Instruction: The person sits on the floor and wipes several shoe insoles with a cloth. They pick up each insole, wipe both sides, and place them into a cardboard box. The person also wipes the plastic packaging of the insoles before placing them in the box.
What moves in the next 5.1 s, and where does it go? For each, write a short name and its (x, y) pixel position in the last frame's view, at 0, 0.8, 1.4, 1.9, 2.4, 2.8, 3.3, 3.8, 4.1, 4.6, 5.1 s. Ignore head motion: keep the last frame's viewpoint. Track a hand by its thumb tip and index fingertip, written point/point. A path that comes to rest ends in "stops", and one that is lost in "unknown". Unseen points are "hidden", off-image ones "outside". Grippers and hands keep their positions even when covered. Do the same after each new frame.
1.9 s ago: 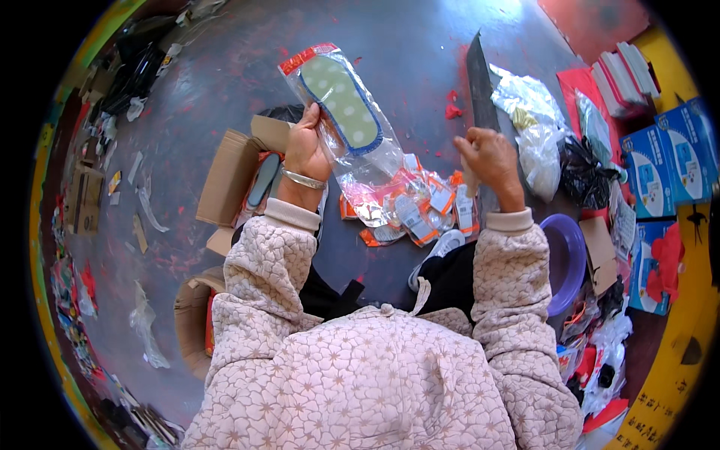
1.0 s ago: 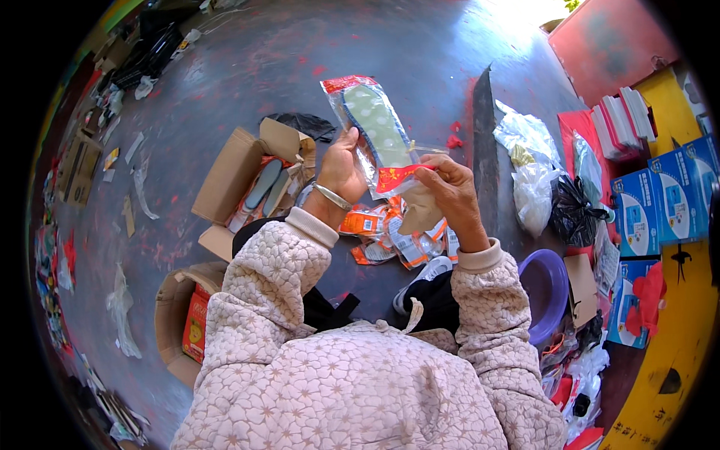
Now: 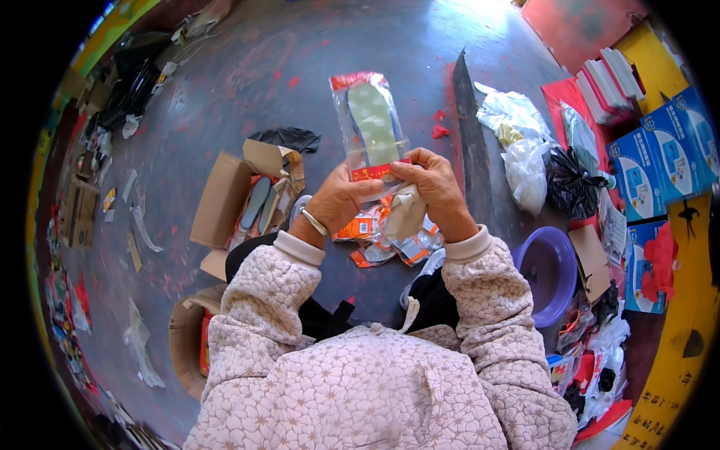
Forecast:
green dotted insoles in clear red-topped bag: (371, 124) (398, 128) (382, 142) (409, 154) (407, 135) (399, 146) (397, 155) (408, 165) (383, 153) (367, 145) (363, 138)
cream wiping cloth: (404, 214) (410, 204) (429, 188) (431, 195) (427, 212) (431, 217) (423, 203) (440, 192) (459, 185) (463, 165) (472, 149)
left hand: (381, 180)/(379, 149) (387, 197)/(388, 169) (390, 196)/(382, 172) (391, 203)/(396, 187) (384, 179)/(393, 170) (385, 183)/(391, 171) (386, 193)/(389, 180) (386, 198)/(390, 185) (372, 184)/(375, 175) (359, 172)/(360, 161) (360, 171)/(359, 159)
right hand: (397, 164)/(399, 167) (396, 158)/(401, 163) (423, 151)/(421, 150) (423, 154)/(425, 154) (410, 166)/(408, 174) (410, 168)/(412, 177) (405, 171)/(404, 161) (437, 153)/(438, 150) (454, 143)/(451, 147) (459, 130)/(460, 131) (485, 113)/(481, 114)

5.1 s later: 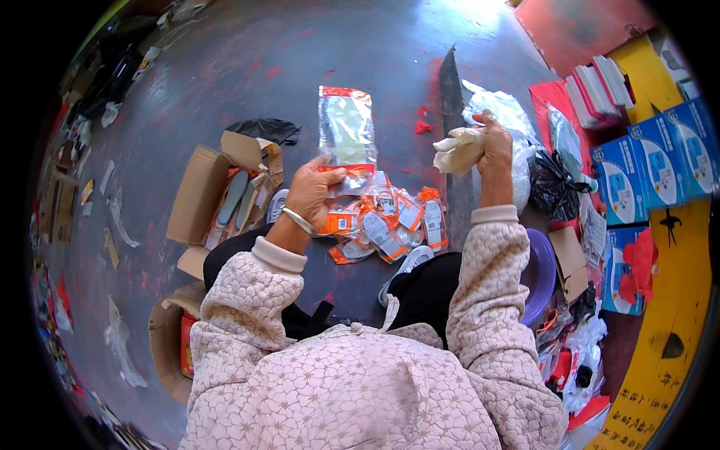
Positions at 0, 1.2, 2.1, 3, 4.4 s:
green dotted insoles in clear red-topped bag: (348, 135) (354, 144) (354, 202) (355, 192) (390, 168)
cream wiping cloth: (459, 151) (406, 192) (387, 210) (409, 174) (443, 199)
left hand: (343, 170)/(342, 157) (344, 164)/(346, 158) (354, 172)/(362, 149) (341, 162)/(339, 140) (346, 178)/(354, 164)
right hand: (475, 115)/(471, 116) (403, 162)/(396, 136) (380, 163)/(371, 172) (419, 131)/(412, 145) (445, 157)/(441, 154)

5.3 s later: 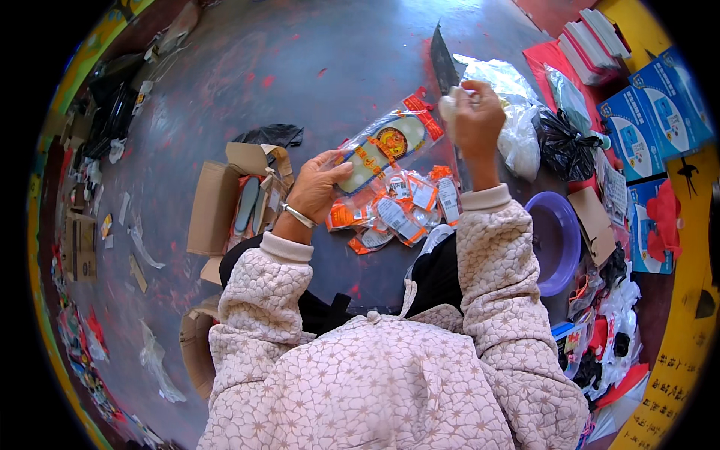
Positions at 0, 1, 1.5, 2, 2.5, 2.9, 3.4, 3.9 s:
green dotted insoles in clear red-topped bag: (385, 146) (367, 160) (215, 221) (266, 221) (257, 221) (253, 221) hidden hidden
cream wiping cloth: (449, 110) (435, 141) (429, 155) (406, 168) (406, 165) (413, 146) (378, 157) (310, 146)
left hand: (348, 163)/(351, 153) (323, 173)/(324, 157) (200, 249)/(197, 240) (251, 244)/(249, 243) (246, 242)/(237, 241) (229, 177)/(233, 169) (380, 167)/(379, 159) (303, 152)/(307, 140)
right hand: (456, 91)/(458, 86) (417, 112)/(414, 106) (424, 122)/(427, 119) (395, 140)/(399, 137) (396, 137)/(401, 132) (425, 111)/(421, 112) (392, 140)/(386, 123) (481, 127)/(483, 116)

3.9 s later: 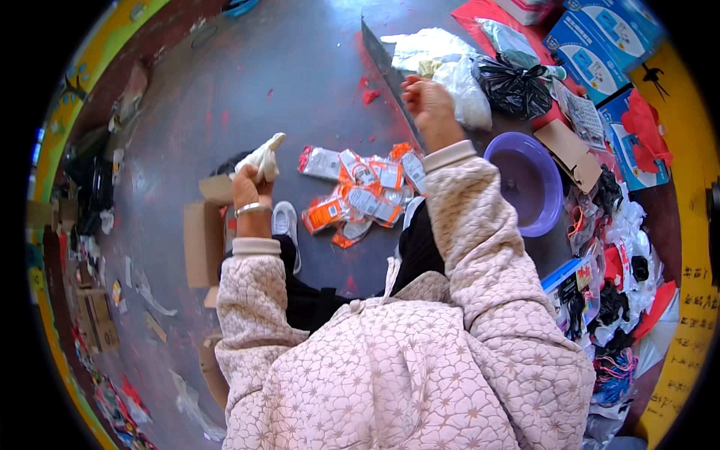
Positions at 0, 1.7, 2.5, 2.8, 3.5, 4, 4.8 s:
cream wiping cloth: (262, 159) (284, 183) (294, 183) (292, 184) (291, 188) (291, 187) (278, 178)
orange packet of white insoles: (412, 169) (415, 168) (370, 179) (419, 143) (351, 184) stops
orange packet of white insoles with brown stain: hidden hidden (411, 150) (411, 150) (411, 150) (414, 150) (386, 132)
left hand: (257, 165)/(259, 154) (272, 193)/(276, 176) (282, 189)/(286, 174) (280, 191)/(285, 176) (281, 195)/(282, 181) (283, 192)/(284, 180) (271, 185)/(271, 170)
right hand: (407, 90)/(406, 79) (422, 201)/(431, 185) (378, 202)/(375, 196) (415, 174)/(416, 169) (423, 190)/(424, 196) (421, 187)/(427, 186) (406, 168)/(406, 163)

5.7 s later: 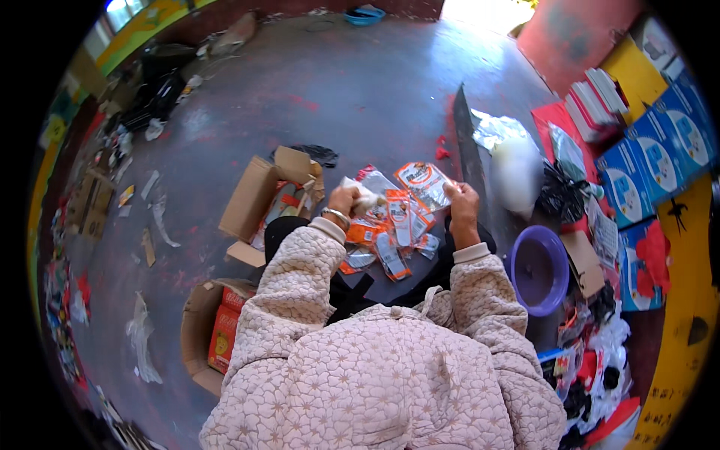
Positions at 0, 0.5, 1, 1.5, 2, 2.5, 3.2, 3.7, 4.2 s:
cream wiping cloth: (360, 196) (386, 227) (369, 185) (396, 189) (392, 189) (386, 175) hidden hidden (395, 177)
orange packet of white insoles with brown stain: (426, 186) (416, 201) (416, 173) (478, 179) (452, 140) (404, 135) (422, 172) (417, 182) (378, 158)
left hand: (356, 193)/(359, 193) (381, 214)/(381, 212) (367, 185)/(368, 179) (397, 186)/(399, 181) (396, 183)/(382, 176) (366, 148)/(390, 158) (400, 194)/(404, 194) (400, 204)/(401, 205) (360, 163)/(369, 160)
right hand: (447, 185)/(448, 188) (439, 197)/(438, 195) (426, 192)/(425, 185) (482, 181)/(487, 181) (477, 161)/(474, 160) (421, 166)/(414, 162) (437, 153)/(436, 158) (435, 153)/(432, 160) (425, 156)/(408, 165)

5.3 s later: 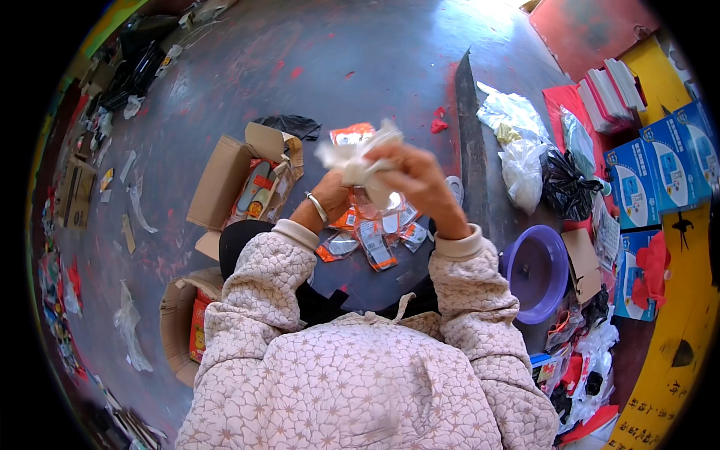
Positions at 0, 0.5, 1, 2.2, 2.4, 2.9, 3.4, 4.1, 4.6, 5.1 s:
cream wiping cloth: (360, 157) (347, 178) (397, 132) (456, 128) (390, 128) (428, 170) (427, 165) (425, 164) (418, 147) (427, 129)
orange packet of white insoles with brown stain: (367, 180) (372, 150) (388, 201) (363, 195) (376, 202) (357, 184) (373, 185) (384, 190) (377, 197) (385, 190)
left hand: (364, 169)/(373, 165) (370, 185)/(380, 175) (383, 215)/(404, 183) (354, 202)/(367, 160) (362, 216)/(380, 164) (344, 204)/(358, 151) (355, 212)/(372, 160) (383, 210)/(394, 163) (375, 208)/(383, 158) (380, 202)/(390, 152)
right hand: (383, 178)/(372, 160) (365, 189)/(361, 169) (408, 143)/(416, 136) (469, 123)/(461, 121) (412, 137)/(409, 127) (440, 142)/(419, 144) (446, 129)/(411, 133) (420, 137)/(406, 145) (423, 140)/(419, 137) (430, 129)/(431, 126)

